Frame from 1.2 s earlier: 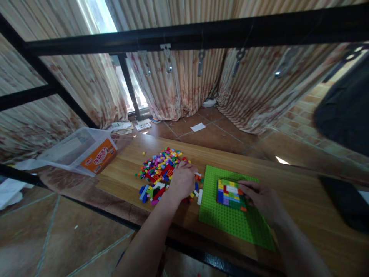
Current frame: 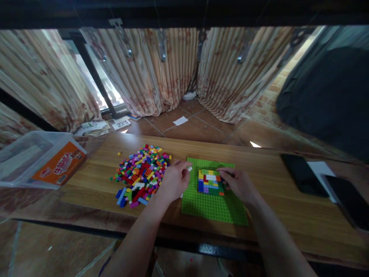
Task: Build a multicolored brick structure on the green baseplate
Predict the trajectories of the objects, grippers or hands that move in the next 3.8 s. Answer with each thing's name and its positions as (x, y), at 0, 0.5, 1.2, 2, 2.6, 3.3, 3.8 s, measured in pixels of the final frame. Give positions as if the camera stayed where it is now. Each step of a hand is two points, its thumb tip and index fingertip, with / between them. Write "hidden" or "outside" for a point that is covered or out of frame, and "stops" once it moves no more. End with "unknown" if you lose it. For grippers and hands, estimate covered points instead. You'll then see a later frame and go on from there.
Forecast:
short white brick: (190, 168) (173, 163) (174, 164) stops
small red-orange brick: hidden (181, 172) (180, 172) (204, 178) stops
left hand: (186, 171)/(193, 166) (170, 165)/(177, 161) (174, 175)/(180, 174) (202, 178)/(207, 179) (205, 176)/(206, 176) (203, 175)/(205, 170) (202, 176)/(203, 168)
right hand: (219, 173)/(215, 172) (225, 169)/(222, 169) (222, 170)/(219, 171) (221, 171)/(217, 172) (220, 172)/(215, 172) stops

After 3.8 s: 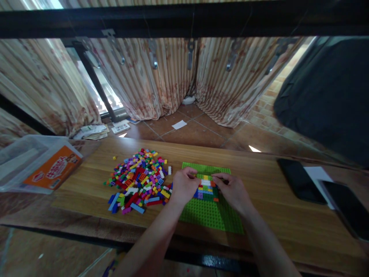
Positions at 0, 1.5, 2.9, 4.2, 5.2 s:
tiny green brick: hidden hidden hidden (155, 170) (190, 181)
left hand: (197, 180)/(198, 173) (160, 188)/(167, 184) (144, 169)/(149, 164) (153, 175)/(158, 172) (193, 188)/(190, 183)
right hand: (214, 177)/(209, 178) (214, 179)/(211, 178) (214, 179)/(213, 179) (214, 179)/(213, 179) (191, 183)/(189, 179)

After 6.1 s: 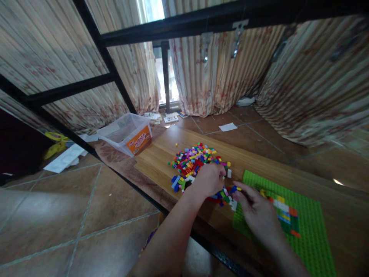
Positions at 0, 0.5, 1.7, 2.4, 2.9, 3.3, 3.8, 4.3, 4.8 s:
tiny light blue brick: hidden hidden hidden (245, 165) (274, 189) (272, 192) hidden hidden hidden
small orange brick: hidden hidden hidden hidden hidden (274, 194) (277, 191) (321, 197) (275, 195)
left hand: (219, 178)/(226, 180) (221, 177)/(227, 179) (202, 146)/(206, 146) (245, 166)/(245, 161) (272, 186)/(270, 181) (278, 193)/(273, 198) (227, 166)/(227, 170) (213, 165)/(212, 164) (276, 193)/(271, 206)
right hand: (236, 192)/(231, 184) (235, 193)/(231, 186) (256, 200)/(246, 193) (264, 194)/(253, 186) (281, 191)/(278, 189) (278, 192)/(273, 190) (282, 195)/(277, 186) (319, 200)/(312, 189) (278, 198)/(273, 196)

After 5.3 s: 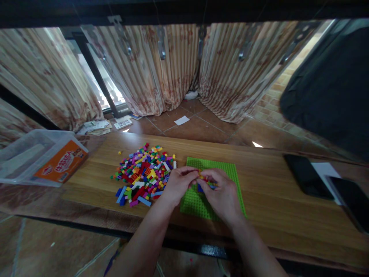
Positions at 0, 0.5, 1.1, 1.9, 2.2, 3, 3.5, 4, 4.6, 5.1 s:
short white brick: (175, 165) (175, 165) (175, 165) (175, 165) (175, 165) (175, 165) (175, 165) (176, 165) (212, 170) (216, 175)
left hand: (200, 173)/(201, 172) (202, 173)/(206, 172) (200, 173)/(204, 171) (204, 174)/(204, 172) (197, 172)/(201, 170) (201, 178)/(204, 174) (174, 168)/(176, 157) (174, 167)/(177, 159) (214, 176)/(212, 161) (218, 182)/(215, 166)
right hand: (200, 178)/(199, 178) (224, 171)/(220, 169) (223, 172)/(220, 171) (225, 175)/(217, 172) (229, 175)/(221, 171) (225, 177)/(222, 174) (225, 175)/(221, 174) (225, 175)/(220, 173) (214, 177)/(211, 167) (215, 180)/(213, 172)

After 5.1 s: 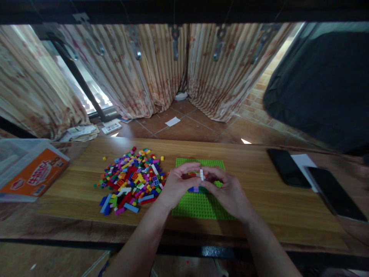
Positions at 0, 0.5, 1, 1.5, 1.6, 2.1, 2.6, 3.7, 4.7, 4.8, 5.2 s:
short white brick: (202, 175) (204, 176) (211, 173) (210, 174) (210, 174) (211, 174) hidden hidden hidden hidden hidden
left hand: (204, 182)/(201, 166) (202, 181)/(200, 167) (191, 174)/(192, 168) (192, 175)/(193, 168) (191, 176)/(193, 167) (188, 173)/(189, 167) (151, 169)/(155, 160) (131, 167)/(140, 161) (126, 177)/(131, 169) (125, 176)/(131, 168) (132, 170)/(135, 164)
right hand: (201, 180)/(199, 172) (206, 181)/(203, 174) (210, 179)/(208, 172) (210, 181)/(208, 172) (210, 181)/(209, 172) (212, 181)/(210, 170) (203, 176)/(203, 165) (202, 178)/(198, 173) stops

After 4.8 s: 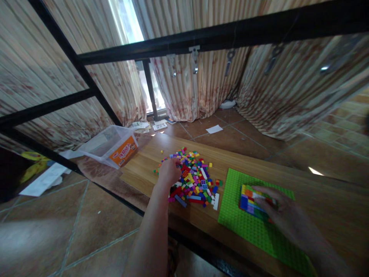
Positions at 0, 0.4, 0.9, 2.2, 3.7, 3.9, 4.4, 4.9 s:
small light blue brick: hidden (184, 163) (225, 180) hidden hidden hidden hidden hidden
long white brick: (204, 173) (204, 173) hidden hidden (210, 173) (228, 178) (241, 183) (245, 185)
left hand: (177, 169)/(181, 164) (186, 166)/(189, 161) (229, 187)/(233, 174) (205, 183)/(211, 181) (210, 177)/(211, 175) (228, 182)/(234, 180) (239, 186)/(242, 186) (244, 191)/(250, 192)
right hand: (255, 197)/(250, 190) (255, 197)/(250, 190) (235, 189)/(233, 181) (218, 194)/(215, 190) (269, 188)/(263, 184) (291, 189)/(286, 187) (306, 195)/(299, 192) (285, 201)/(277, 194)

